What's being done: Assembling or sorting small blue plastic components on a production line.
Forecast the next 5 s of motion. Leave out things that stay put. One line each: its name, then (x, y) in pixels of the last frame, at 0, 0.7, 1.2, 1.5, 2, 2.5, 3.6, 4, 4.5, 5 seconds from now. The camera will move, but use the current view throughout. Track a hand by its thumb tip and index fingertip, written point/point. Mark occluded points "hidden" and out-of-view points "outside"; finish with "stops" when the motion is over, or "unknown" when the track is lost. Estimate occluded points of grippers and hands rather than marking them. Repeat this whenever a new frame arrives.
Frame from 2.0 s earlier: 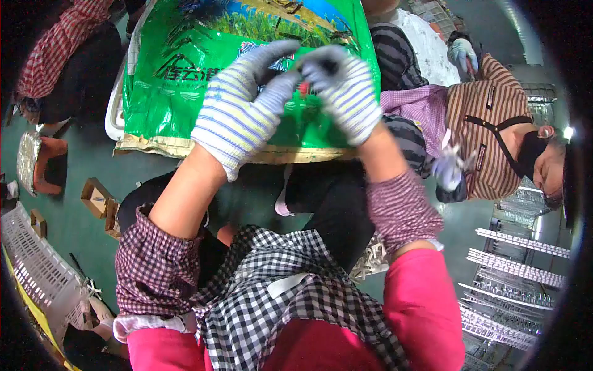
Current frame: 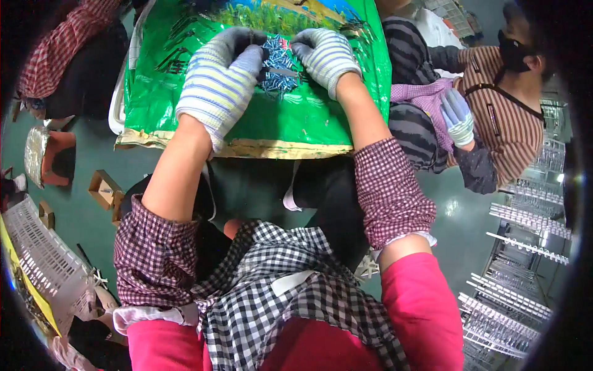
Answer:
bent metal strip: (282, 71) (263, 82) (261, 81) (255, 76) (232, 47) (229, 47) (272, 93) (275, 95) (277, 67) hidden
left hand: (258, 44)/(265, 38) (262, 54)/(272, 52) (259, 51)/(270, 50) (256, 50)/(266, 50) (225, 28)/(233, 28) (233, 38)/(235, 33) (262, 59)/(271, 60) (262, 64)/(267, 60) (271, 70)/(274, 64) (261, 52)/(265, 45)
right hand: (296, 46)/(297, 42) (280, 60)/(279, 51) (292, 63)/(284, 59) (273, 71)/(267, 68) (286, 92)/(284, 84) (276, 112)/(276, 101) (270, 80)/(268, 75) (269, 79)/(269, 79) (273, 79)/(269, 70) (349, 23)/(355, 24)

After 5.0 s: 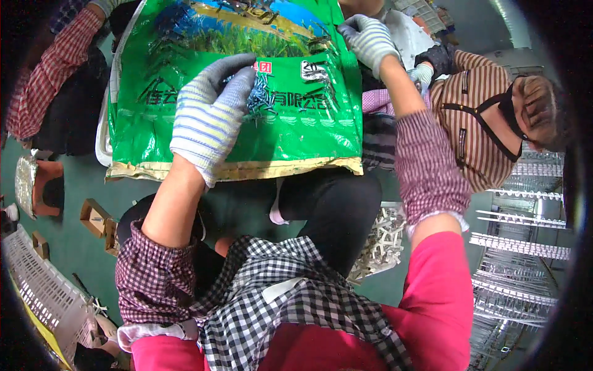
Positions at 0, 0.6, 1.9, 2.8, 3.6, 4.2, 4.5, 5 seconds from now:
bent metal strip: hidden hidden hidden (263, 208) (265, 219) (247, 149) (247, 144) (240, 138)
left hand: (254, 72)/(256, 62) (265, 88)/(269, 83) (217, 70)/(224, 64) (258, 188)/(260, 177) (248, 212)/(253, 187) (227, 122)/(241, 109) (229, 118)/(241, 107) (224, 115)/(239, 108)
right hand: (338, 28)/(345, 28) (299, 22)/(303, 17) (268, 22)/(273, 17) (276, 211)/(273, 203) (301, 88)/(299, 76) (306, 106)/(308, 93) (299, 104)/(306, 98) (313, 97)/(312, 89)

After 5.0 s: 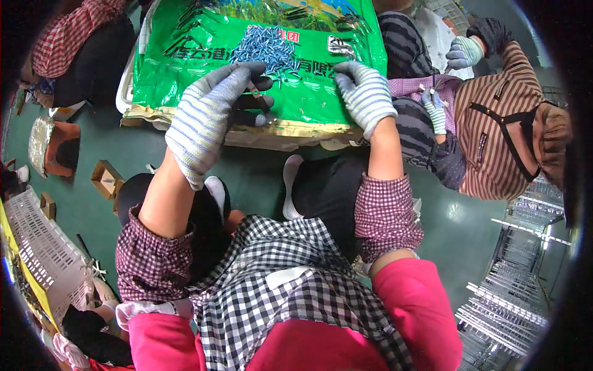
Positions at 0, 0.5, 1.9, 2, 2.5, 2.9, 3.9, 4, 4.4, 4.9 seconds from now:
bent metal strip: (258, 96) (269, 95) (279, 108) (282, 100) hidden hidden hidden hidden hidden hidden
left hand: (245, 67)/(261, 68) (258, 64)/(274, 65) (270, 72)/(280, 69) (272, 75)/(280, 68) (288, 72)/(294, 55) (314, 79)/(328, 56) (294, 36)/(290, 18) (293, 37)/(290, 22) (296, 45)/(297, 34) (305, 50)/(308, 41)
right hand: (337, 74)/(337, 67) (315, 79)/(319, 76) (277, 91)/(274, 83) (276, 89)/(275, 81) (289, 85)/(286, 68) (316, 84)/(312, 54) (373, 11)/(371, 5) (369, 8)/(370, 3) (356, 11)/(354, 7) (365, 20)/(363, 14)

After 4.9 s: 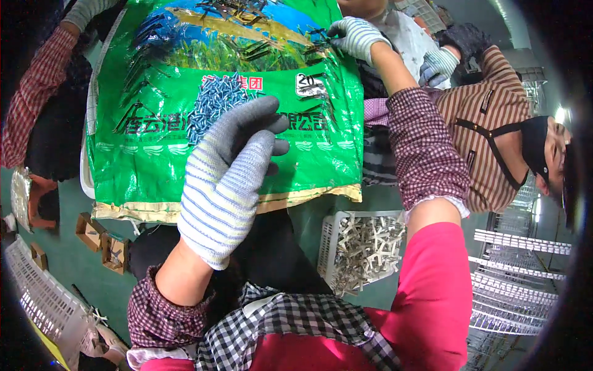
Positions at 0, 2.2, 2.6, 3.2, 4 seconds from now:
bent metal strip: hidden hidden hidden (259, 52) (252, 99)
left hand: (268, 132)/(271, 106) (250, 302)/(249, 281) (221, 272)/(226, 231) (140, 58)/(163, 41) (248, 60)/(252, 60)

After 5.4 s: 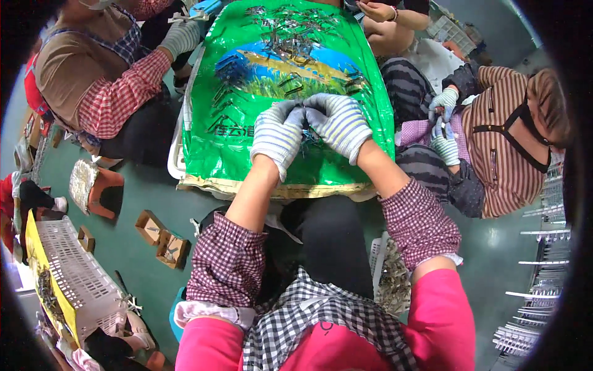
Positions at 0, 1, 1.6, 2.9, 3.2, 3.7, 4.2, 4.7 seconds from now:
bent metal strip: (305, 119) (310, 112) (303, 119) hidden hidden (234, 130) hidden hidden
left hand: (300, 107)/(302, 104) (308, 106)/(316, 102) (300, 105)/(303, 95) (297, 229)/(296, 205) (286, 221)/(286, 188) (224, 126)/(223, 116) (233, 129)/(232, 114) (286, 70)/(273, 65)
right hand: (308, 112)/(307, 106) (319, 116)/(313, 109) (303, 114)/(306, 106) (302, 214)/(303, 198) (298, 215)/(299, 200) (370, 176)/(364, 170) (370, 182)/(366, 177) (358, 156)/(358, 151)

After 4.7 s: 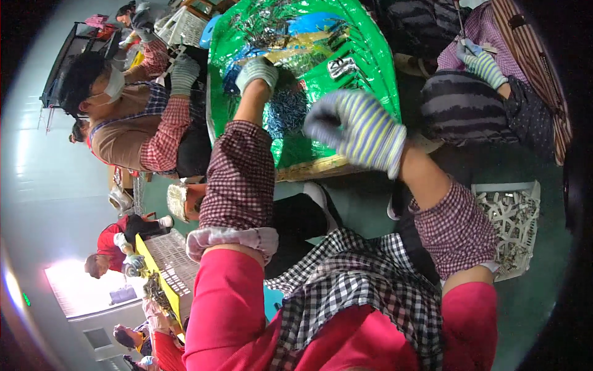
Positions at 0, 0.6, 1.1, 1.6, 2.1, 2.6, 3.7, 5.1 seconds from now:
bent metal strip: hidden (265, 103) (264, 110) (272, 107) (276, 108) (285, 100) (308, 91) hidden
small blue screw: hidden hidden hidden hidden (313, 115) (293, 107) hidden hidden
left hand: (271, 64)/(262, 64) (262, 110)/(264, 104) (263, 111)/(268, 106) (273, 110)/(276, 105) (276, 109)/(280, 102) (282, 109)/(290, 98) (295, 111)/(300, 100) (297, 131)/(296, 116)
right hand: (313, 129)/(315, 123) (325, 123)/(330, 116) (322, 127)/(327, 112) (319, 119)/(330, 113) (316, 116)/(319, 111) (296, 115)/(301, 108) (301, 98)/(309, 100) (305, 123)/(296, 122)

